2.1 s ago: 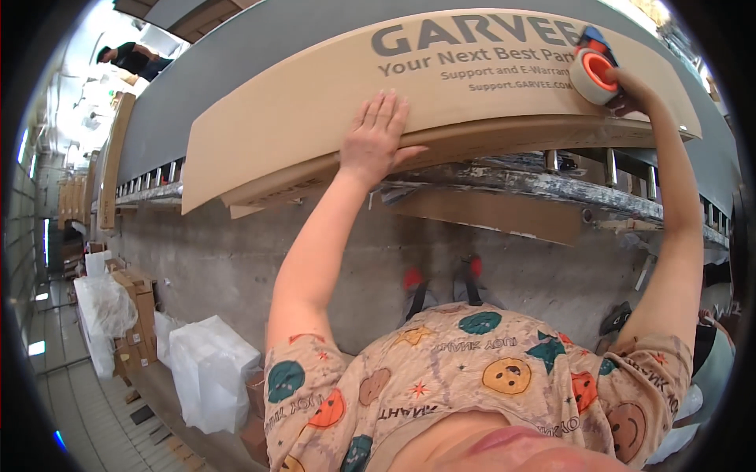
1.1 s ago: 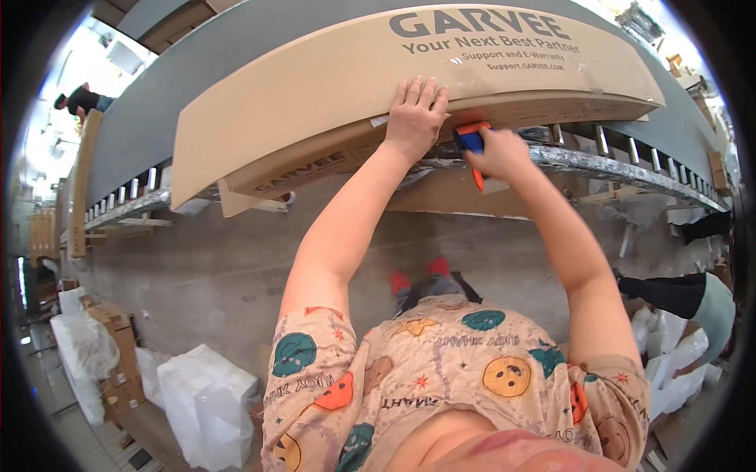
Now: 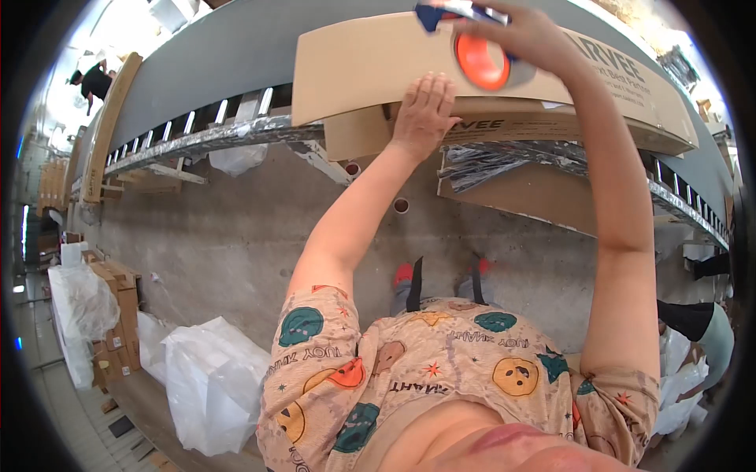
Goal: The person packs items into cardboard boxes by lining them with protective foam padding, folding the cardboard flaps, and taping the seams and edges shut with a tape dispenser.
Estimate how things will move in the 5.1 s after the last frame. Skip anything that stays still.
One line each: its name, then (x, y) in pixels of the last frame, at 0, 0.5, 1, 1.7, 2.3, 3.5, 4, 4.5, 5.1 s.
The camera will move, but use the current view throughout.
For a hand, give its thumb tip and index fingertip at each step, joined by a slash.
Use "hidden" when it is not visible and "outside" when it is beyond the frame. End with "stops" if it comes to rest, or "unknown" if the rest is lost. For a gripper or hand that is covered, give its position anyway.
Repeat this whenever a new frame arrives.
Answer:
long GARVEE cardboard box: (526, 94) (526, 94) (526, 94) (504, 84) (466, 99) (439, 87) stops
blue and orange tape dispenser: (478, 50) (521, 48) (475, 40) (475, 40) (475, 40) (322, 41) (382, 149) (477, 162) (512, 139)
left hand: (453, 120)/(446, 84) (414, 139)/(417, 111) (413, 125)/(407, 109) (411, 125)/(396, 91) (386, 129)/(372, 101) (361, 118)/(355, 96) (359, 117)/(350, 95) (389, 132)/(360, 93) (445, 127)/(471, 143)
right hand: (476, 23)/(479, 21) (524, 30)/(524, 35) (424, 122)/(391, 84) (391, 58)/(392, 35) (347, 18)/(360, 17) (316, 34)/(349, 27) (374, 162)/(398, 143) (487, 155)/(464, 137) (526, 175)/(504, 127)

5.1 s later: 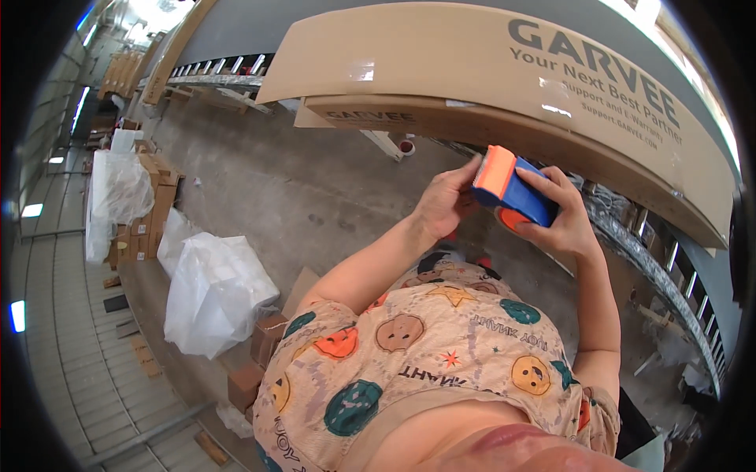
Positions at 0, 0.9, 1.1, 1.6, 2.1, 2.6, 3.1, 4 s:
long GARVEE cardboard box: (520, 94) (520, 94) (520, 94) (520, 94) (520, 94) (520, 94) (520, 94) (569, 99)
blue and orange tape dispenser: (512, 191) (419, 111) (427, 104) (501, 112) (715, 248) hidden (684, 131) (621, 106)
left hand: (465, 151)/(488, 174) (310, 96)/(297, 97) (305, 88)/(258, 109) (295, 78)/(274, 83) (679, 201)/(690, 180) (704, 229)/(714, 208) (679, 224)/(693, 214) (451, 71)/(414, 92)
right hand: (524, 229)/(520, 173) (433, 123)/(409, 96) (423, 118)/(411, 95) (520, 144)/(503, 127) (722, 274)/(728, 249) (730, 271)/(731, 267) (720, 153)/(709, 143) (683, 103)/(684, 107)

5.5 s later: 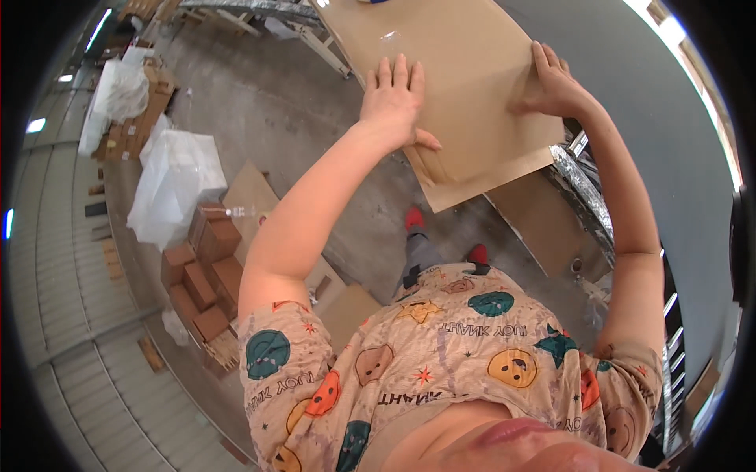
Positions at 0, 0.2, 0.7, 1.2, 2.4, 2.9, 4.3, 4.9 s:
long GARVEE cardboard box: (443, 71) (439, 77) (438, 83) (428, 66) (384, 12) (394, 14) (337, 2) outside
blue and orange tape dispenser: (374, 2) hidden hidden hidden outside outside (504, 4) (437, 23)
left hand: (435, 142)/(415, 65) (425, 128)/(418, 66) (426, 109)/(426, 65) (416, 104)/(414, 62) (421, 78)/(396, 34) (412, 67)/(387, 29) (439, 37)/(433, 0) (436, 23)/outside
right hand: (519, 81)/(534, 44) (515, 90)/(482, 40) (499, 82)/(484, 39) (484, 135)/(475, 137) outside outside outside/(507, 3) (473, 30)/(467, 36)

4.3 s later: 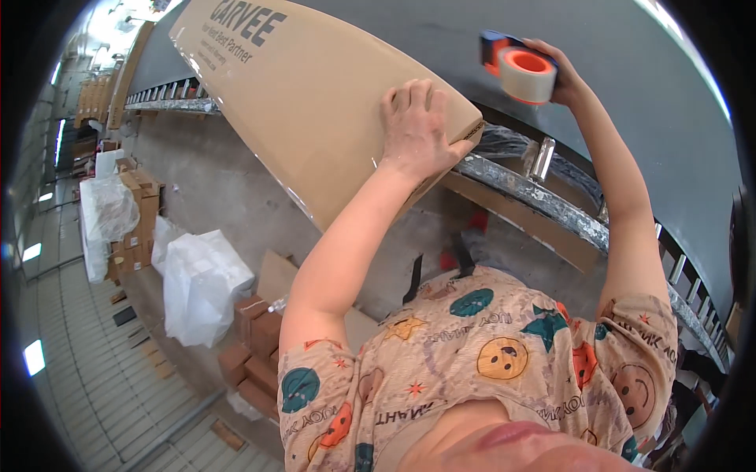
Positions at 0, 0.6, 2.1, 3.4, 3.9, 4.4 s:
long GARVEE cardboard box: (313, 106) (297, 103) (276, 78) (284, 97) (222, 121) (222, 121)
blue and orange tape dispenser: (520, 68) (488, 160) (408, 257) (422, 153) (286, 216) (298, 222)
left hand: (462, 143)/(444, 94) (458, 129)/(451, 84) (429, 79)/(427, 62) (398, 102)/(396, 72) (330, 207)/(339, 201) (260, 155)/(272, 145)
right hand: (526, 41)/(512, 53) (513, 149)/(499, 144) (417, 242)/(414, 239) (437, 149)/(438, 130) (286, 216)/(306, 196) (290, 219)/(306, 201)

